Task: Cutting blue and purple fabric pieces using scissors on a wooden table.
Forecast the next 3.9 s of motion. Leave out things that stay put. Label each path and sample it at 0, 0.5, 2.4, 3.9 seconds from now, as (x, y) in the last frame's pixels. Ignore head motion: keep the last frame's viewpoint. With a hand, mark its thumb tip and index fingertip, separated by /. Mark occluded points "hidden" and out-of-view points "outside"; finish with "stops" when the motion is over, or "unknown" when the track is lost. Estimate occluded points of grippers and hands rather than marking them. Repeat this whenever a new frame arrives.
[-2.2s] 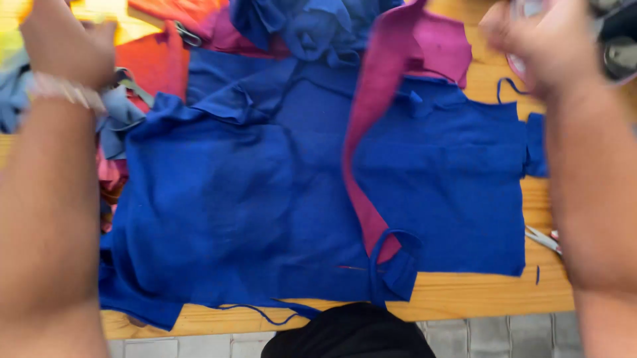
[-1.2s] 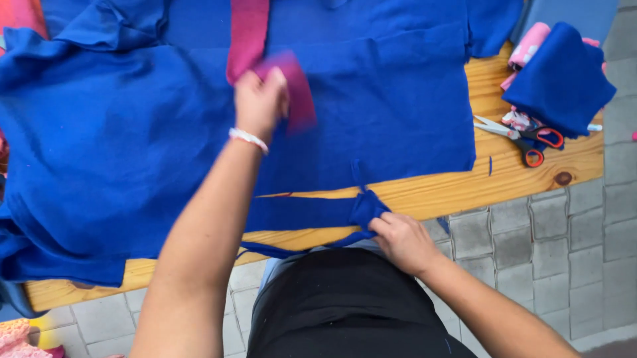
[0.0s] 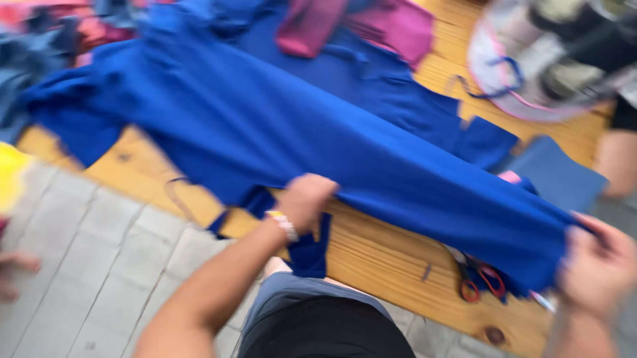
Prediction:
large royal blue fabric piece: (304, 134) (336, 162) (239, 160) (255, 153)
left hand: (325, 197)/(333, 191) (313, 207)/(328, 198) (22, 19)/(34, 10) (123, 183)/(139, 176)
right hand: (554, 219)/(559, 205) (495, 246)/(494, 236) (334, 241)/(342, 242) (302, 274)/(294, 262)

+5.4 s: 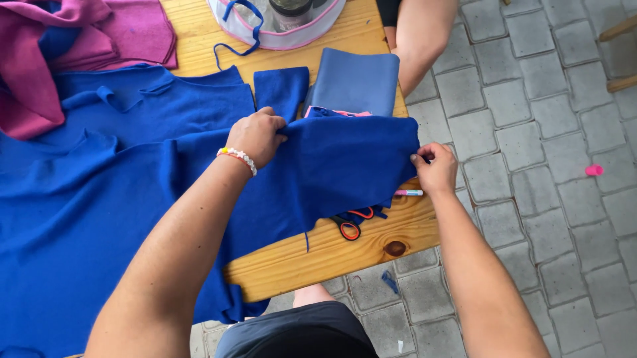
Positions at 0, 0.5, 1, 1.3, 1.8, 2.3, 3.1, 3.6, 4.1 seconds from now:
large royal blue fabric piece: (129, 214) (117, 195) (148, 198) (167, 201) (175, 206) (175, 215) (174, 211) (168, 211) (154, 225)
left hand: (281, 140)/(282, 133) (344, 89)/(337, 84) (349, 125)/(361, 88) (266, 286)/(260, 258) (290, 283)/(282, 284) (329, 303)/(323, 294) (168, 273)/(218, 273) (15, 351)/(58, 305) outside
right hand: (415, 156)/(421, 153) (583, 130)/(582, 135) unknown

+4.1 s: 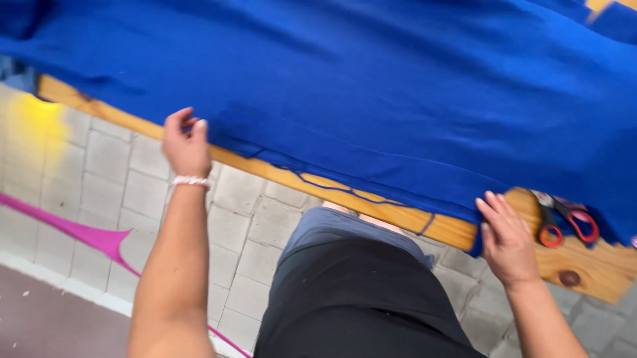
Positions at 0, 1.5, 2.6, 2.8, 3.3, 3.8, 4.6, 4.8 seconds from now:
large royal blue fabric piece: (328, 89) (355, 90) (356, 90) (356, 90) (356, 90) (356, 90) (335, 82) (342, 84)
left hand: (200, 122)/(193, 110) (222, 106)/(215, 106) (313, 187)/(323, 130) (325, 194)/(337, 138) (298, 167)/(297, 142) (235, 180)/(247, 182) (222, 120)/(212, 114) (225, 123)/(217, 117)
right hand: (486, 223)/(480, 202) (486, 227)/(477, 203) (438, 237)/(475, 187) (435, 236)/(472, 184) (414, 226)/(433, 175) stops

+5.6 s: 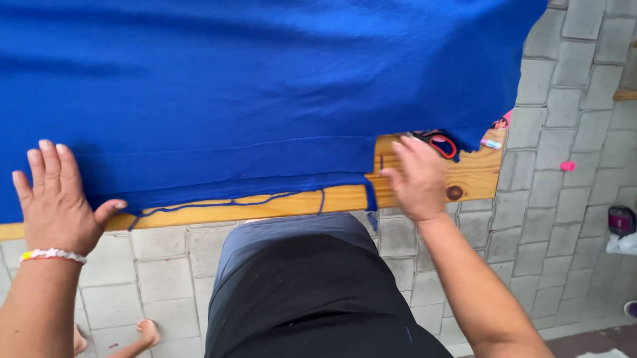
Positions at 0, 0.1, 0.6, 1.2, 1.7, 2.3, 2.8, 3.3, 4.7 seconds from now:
large royal blue fabric piece: (229, 85) (229, 85) (229, 85) (229, 85) (229, 85) (229, 85) (229, 85) (237, 103) (242, 112)
scissors with black and red handles: (434, 142) (434, 142) (435, 159) (443, 162) (433, 161) (422, 164) (433, 159) (430, 168) (430, 168)
left hand: (130, 203)/(71, 145) (196, 203)/(148, 138) (390, 196)/(379, 133) (357, 192)/(339, 175) (354, 173)/(357, 169) (339, 177)/(332, 183) (210, 181)/(206, 175) (56, 177)/(24, 174) unknown
right hand: (375, 176)/(393, 142) (419, 164)/(429, 146) (454, 185)/(463, 173) (475, 183)/(469, 166) (462, 176)/(462, 166) (457, 180)/(453, 168) (458, 176)/(461, 152) (422, 175)/(423, 173) (377, 170)/(373, 172)

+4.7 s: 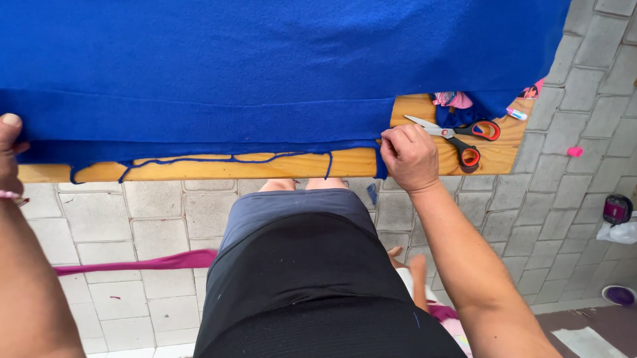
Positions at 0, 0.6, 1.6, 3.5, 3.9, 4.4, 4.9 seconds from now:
large royal blue fabric piece: (244, 60) (243, 60) (313, 19) stops
scissors with black and red handles: (451, 135) (451, 135) (444, 134) (469, 85) (455, 82) (428, 81) (419, 83)
right hand: (390, 136)/(386, 138) (372, 148)/(378, 120) (465, 148)/(465, 130) (501, 92)/(500, 82) (490, 96)/(493, 87) (464, 94)/(469, 84) (451, 100)/(459, 87)

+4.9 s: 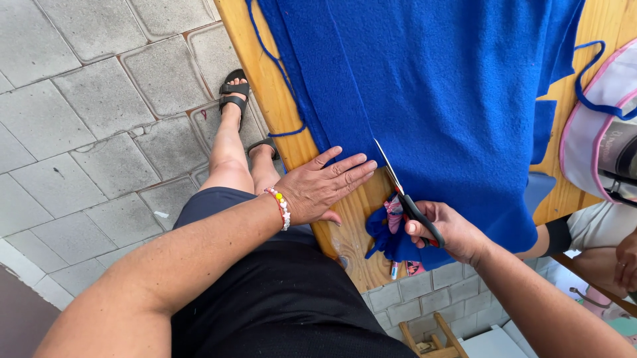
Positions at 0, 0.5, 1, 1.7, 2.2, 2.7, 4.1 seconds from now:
scissors with black and red handles: (401, 193) (397, 188) (396, 181) (387, 166) (385, 156) (381, 144) (369, 126)
left hand: (342, 228)/(370, 174) (343, 228)/(371, 174) (344, 226)/(372, 175) (344, 224)/(371, 176) (346, 223)/(372, 175) (346, 223)/(369, 174) (309, 141)/(332, 75)
right hand: (394, 227)/(402, 227) (386, 221)/(394, 221) (384, 212)/(391, 217) (378, 201)/(387, 208) (374, 188)/(381, 194) (370, 178)/(382, 184) (358, 161)/(373, 175)

